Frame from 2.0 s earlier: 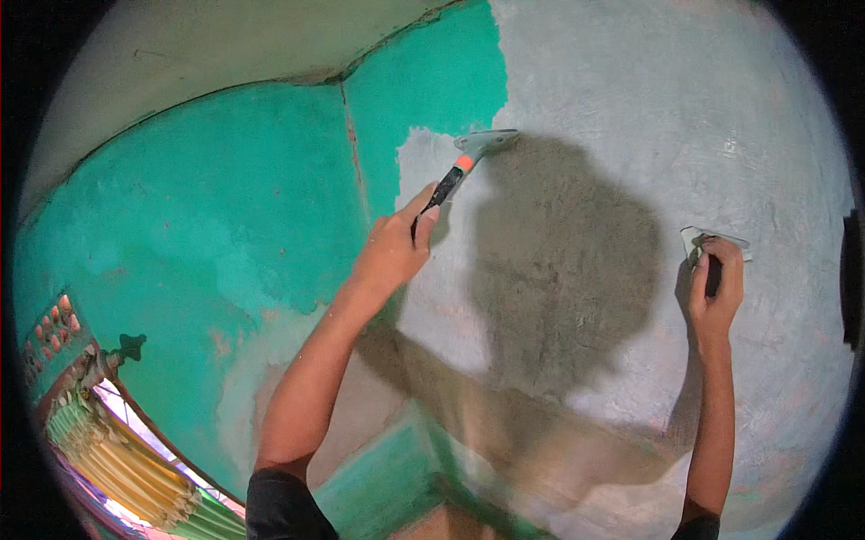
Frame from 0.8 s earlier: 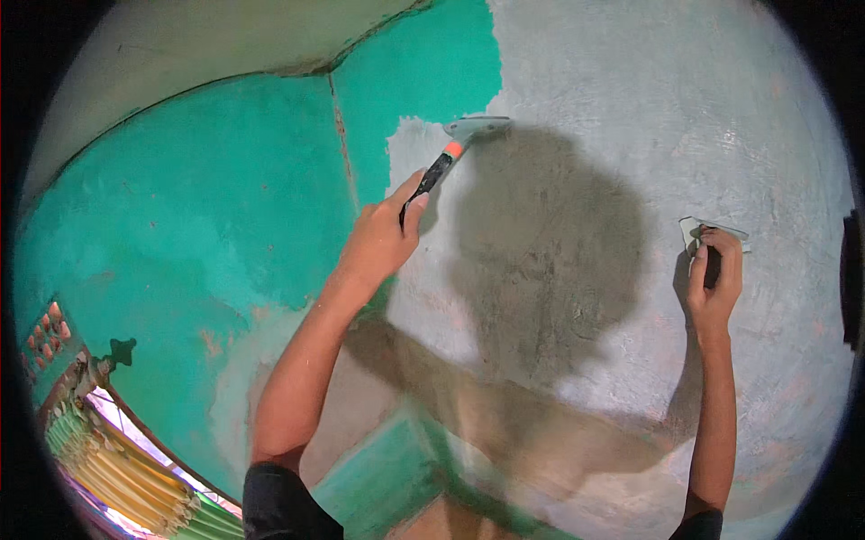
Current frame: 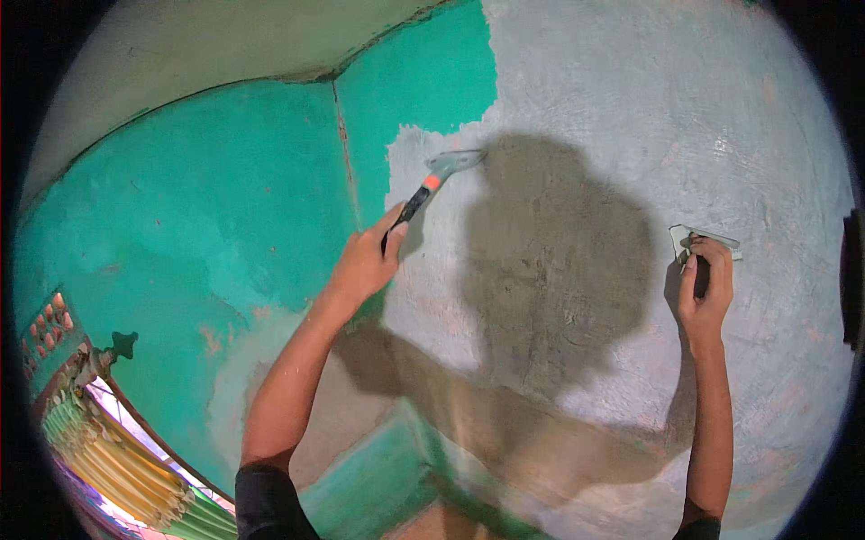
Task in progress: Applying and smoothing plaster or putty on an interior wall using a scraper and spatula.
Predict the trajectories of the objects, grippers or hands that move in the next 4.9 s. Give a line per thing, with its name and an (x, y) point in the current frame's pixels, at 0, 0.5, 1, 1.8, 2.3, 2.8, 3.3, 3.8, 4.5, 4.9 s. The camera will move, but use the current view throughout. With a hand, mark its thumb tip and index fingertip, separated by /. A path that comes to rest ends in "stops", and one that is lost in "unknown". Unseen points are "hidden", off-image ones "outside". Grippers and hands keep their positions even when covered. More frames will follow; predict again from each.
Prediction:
long scraper with black and orange handle: (412, 207) (413, 165) (406, 204) (409, 177) (415, 187) (408, 201) (409, 194) (406, 188) (421, 171) (435, 178)
left hand: (407, 215)/(408, 190) (400, 200)/(400, 179) (396, 218)/(396, 196) (397, 206)/(394, 183) (401, 213)/(402, 189) (405, 208)/(405, 181) (399, 218)/(399, 196) (399, 208)/(400, 184) (410, 201)/(409, 175) (422, 206)/(420, 180)

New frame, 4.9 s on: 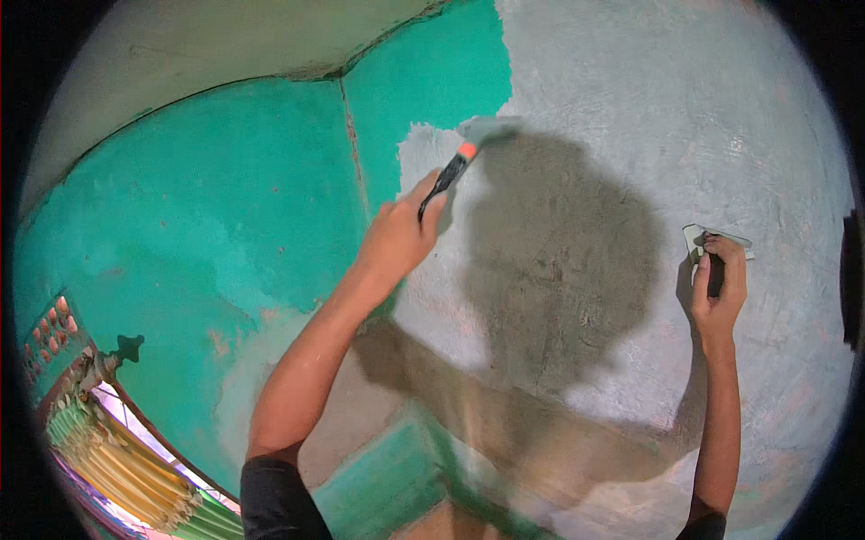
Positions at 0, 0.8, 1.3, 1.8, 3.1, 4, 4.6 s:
long scraper with black and orange handle: (449, 177) (448, 171) (460, 196) (465, 187) (438, 171) (424, 182) (398, 190)
left hand: (435, 206)/(432, 179) (438, 198)/(436, 178) (448, 244)/(441, 214) (435, 248)/(432, 215) (413, 216)/(413, 189) (397, 233)/(393, 213) (371, 225)/(373, 208)

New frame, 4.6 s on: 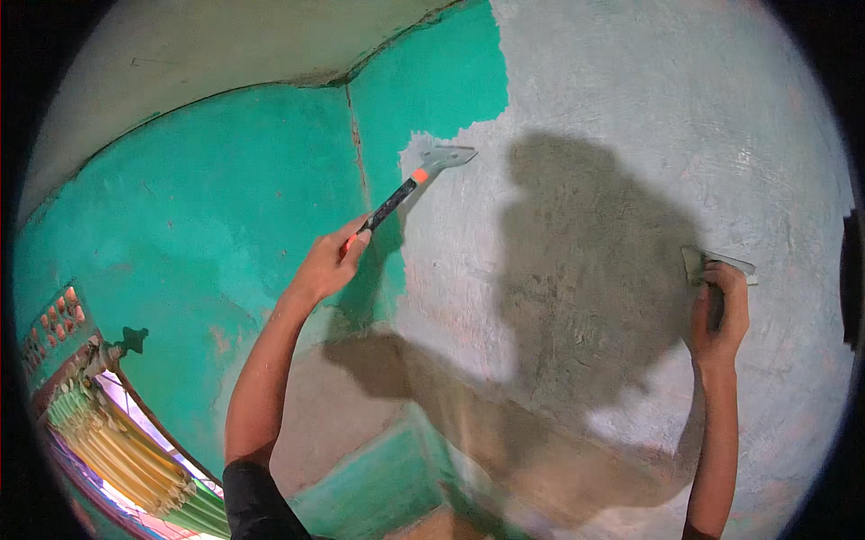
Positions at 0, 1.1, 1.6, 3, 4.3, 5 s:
long scraper with black and orange handle: (395, 200) (395, 204) (390, 205) (402, 189) (401, 193) (403, 182)
left hand: (366, 234)/(370, 216) (371, 230)/(372, 215) (368, 230)/(368, 214) (376, 230)/(374, 209) (379, 223)/(378, 208) (375, 219)/(377, 198)

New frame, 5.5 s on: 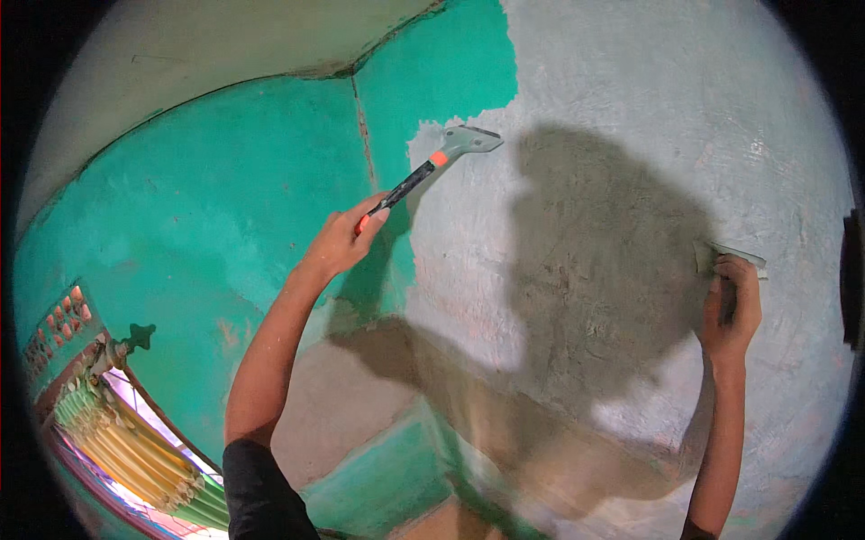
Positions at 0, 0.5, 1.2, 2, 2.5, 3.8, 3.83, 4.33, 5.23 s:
long scraper with black and orange handle: (411, 182) (413, 187) (417, 187) (457, 176) (510, 369) (545, 443) (545, 443) (544, 441) (420, 302)
short metal putty spatula with black handle: (727, 270) (726, 271) (725, 271) (727, 271) (731, 258) (489, 132) (486, 132) (472, 139) (554, 162)
left hand: (382, 217)/(385, 196) (388, 218)/(390, 198) (393, 221)/(389, 201) (434, 214)/(427, 191) (508, 424)/(500, 401) (526, 486)/(531, 465) (527, 486)/(532, 465) (526, 484)/(532, 463) (400, 346)/(399, 337)
right hand: (720, 283)/(719, 270) (720, 283)/(720, 268) (717, 282)/(718, 269) (717, 280)/(720, 270) (719, 274)/(714, 253) (473, 192)/(469, 164) (470, 186)/(465, 156) (454, 169)/(451, 136) (532, 205)/(529, 160)

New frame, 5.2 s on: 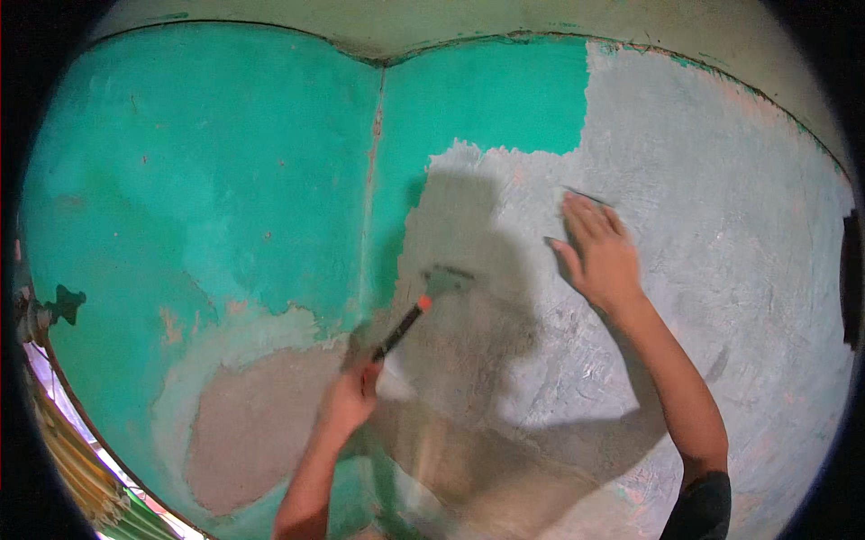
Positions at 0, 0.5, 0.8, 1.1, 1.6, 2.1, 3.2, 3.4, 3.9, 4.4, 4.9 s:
long scraper with black and orange handle: (403, 328) (414, 196) (409, 192) (396, 191) (395, 178) (394, 168) (384, 156) (398, 157) (384, 156) (397, 158) (393, 152)
short metal putty spatula with black handle: (589, 217) (619, 249) (617, 248) (615, 248) (615, 248) (616, 251) (612, 251) (614, 251) (614, 252) (615, 253) hidden
left hand: (376, 373)/(373, 362) (372, 218)/(377, 202) (363, 213)/(369, 195) (350, 202)/(361, 188) (355, 185)/(364, 169) (346, 173)/(360, 158) (345, 157)/(362, 144) (346, 154)/(364, 142) (346, 155)/(362, 141) (349, 156)/(366, 143) (347, 148)/(365, 135)
right hand: (558, 251)/(566, 209) (586, 292)/(600, 240) (585, 293)/(598, 239) (584, 295)/(598, 241) (581, 299)/(597, 242) stops

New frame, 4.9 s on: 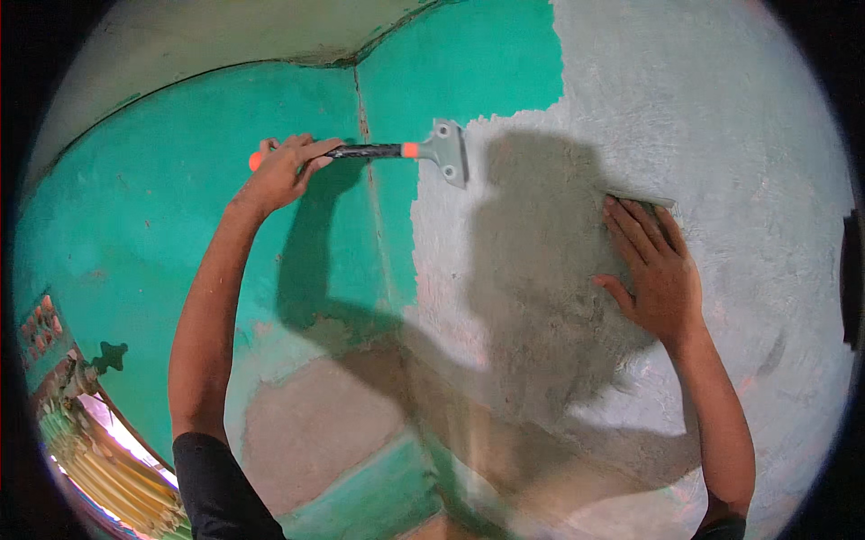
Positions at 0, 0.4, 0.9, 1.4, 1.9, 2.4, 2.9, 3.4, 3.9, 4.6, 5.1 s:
long scraper with black and orange handle: (373, 151) (374, 155) (387, 153) (456, 291) (551, 490) stops
short metal putty spatula with black handle: hidden hidden hidden (633, 216) (484, 157) (473, 174) (481, 174) (495, 145) (486, 153) (492, 148) (495, 148)
left hand: (324, 160)/(340, 141) (324, 166)/(339, 147) (343, 170)/(358, 152) (418, 343)/(421, 328) (523, 509)/(533, 503) (541, 519)/(555, 506) stops

